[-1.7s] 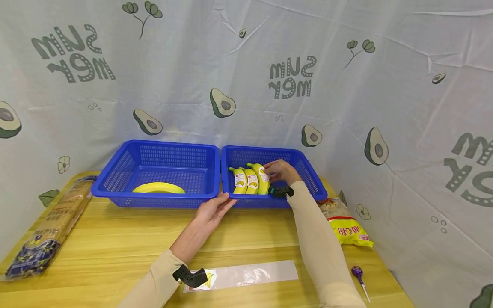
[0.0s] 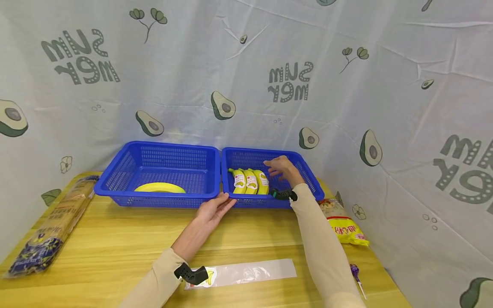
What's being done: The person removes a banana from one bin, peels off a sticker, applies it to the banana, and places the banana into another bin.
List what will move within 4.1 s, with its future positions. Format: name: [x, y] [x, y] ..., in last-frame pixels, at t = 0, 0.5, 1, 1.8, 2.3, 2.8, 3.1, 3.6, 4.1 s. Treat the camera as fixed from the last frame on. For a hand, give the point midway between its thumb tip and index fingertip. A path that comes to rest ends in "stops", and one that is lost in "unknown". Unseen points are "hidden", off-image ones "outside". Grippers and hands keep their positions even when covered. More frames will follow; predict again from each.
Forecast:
left hand: [234, 195] [234, 200] [220, 206] [192, 203] [173, 198] [150, 191] [139, 188] [119, 186] [109, 185]
right hand: [276, 163] [271, 158] [258, 151] [226, 146] [212, 146] [199, 150] [190, 152] [169, 158] [143, 165]

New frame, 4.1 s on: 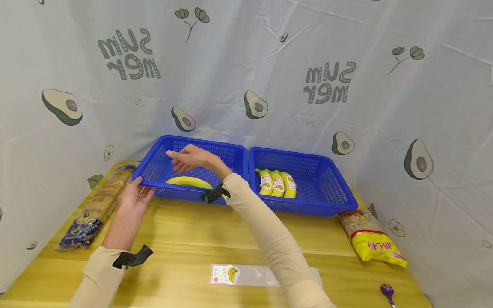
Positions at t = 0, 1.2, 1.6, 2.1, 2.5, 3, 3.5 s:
yellow banana: [190, 181] [206, 180] [206, 179] [206, 179] [206, 179] [206, 179] [206, 172]
right hand: [177, 160] [189, 165] [209, 160] [214, 167] [216, 177] [218, 180] [215, 170]

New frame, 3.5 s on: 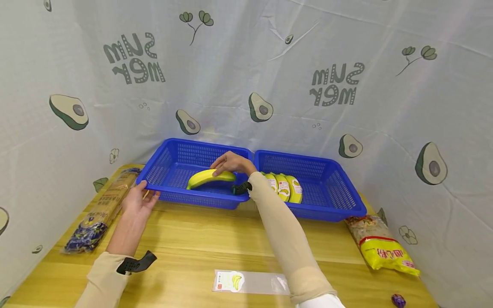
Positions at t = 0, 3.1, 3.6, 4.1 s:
yellow banana: [210, 175] [245, 193] [250, 209] [256, 223]
right hand: [220, 173] [260, 190] [264, 207] [269, 222]

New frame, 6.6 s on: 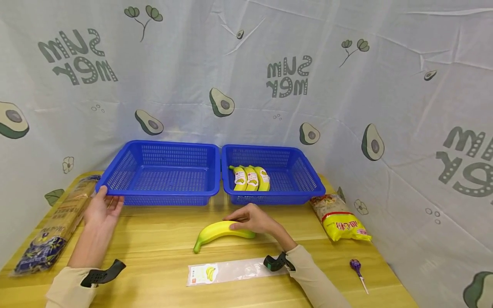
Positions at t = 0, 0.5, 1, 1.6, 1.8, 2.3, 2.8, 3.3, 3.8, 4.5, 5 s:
white banana-print sticker: [204, 274] [204, 274] [204, 274] [204, 274] [204, 274] [204, 274] [204, 274] [205, 275] [208, 273] [210, 267] [214, 262]

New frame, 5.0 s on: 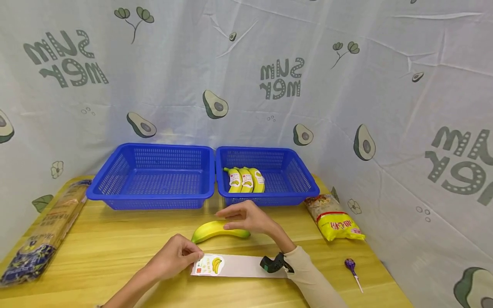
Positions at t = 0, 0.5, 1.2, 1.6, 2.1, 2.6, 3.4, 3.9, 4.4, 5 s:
white banana-print sticker: [210, 265] [213, 255] [214, 251] [216, 250] [216, 250] [216, 252] stops
translucent sticker backing strip: [246, 266] [248, 255] [249, 251] [250, 249] [250, 251] [251, 253] [251, 256] [251, 256] [252, 257] [252, 249]
left hand: [211, 262] [215, 252] [216, 247] [214, 245] [215, 246] [218, 249] [217, 245] [217, 246] [216, 247] [216, 255]
right hand: [229, 223] [225, 237] [221, 246] [221, 245] [221, 246] [221, 247] [223, 247] [226, 248] [229, 250] [231, 248]

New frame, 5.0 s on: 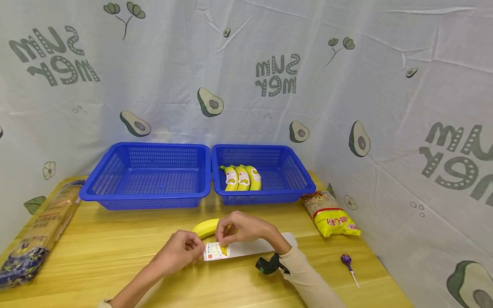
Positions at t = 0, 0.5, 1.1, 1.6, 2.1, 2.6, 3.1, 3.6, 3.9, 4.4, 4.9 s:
white banana-print sticker: [216, 251] [217, 250] [219, 248] [220, 244] [220, 239] [219, 234] [218, 226] stops
translucent sticker backing strip: [250, 247] [249, 248] [248, 259] stops
left hand: [213, 254] [212, 261] [209, 267] [207, 271] [209, 265] [217, 236] [215, 228] stops
right hand: [228, 246] [229, 246] [230, 243] [230, 239] [230, 235] [230, 229] [233, 222] stops

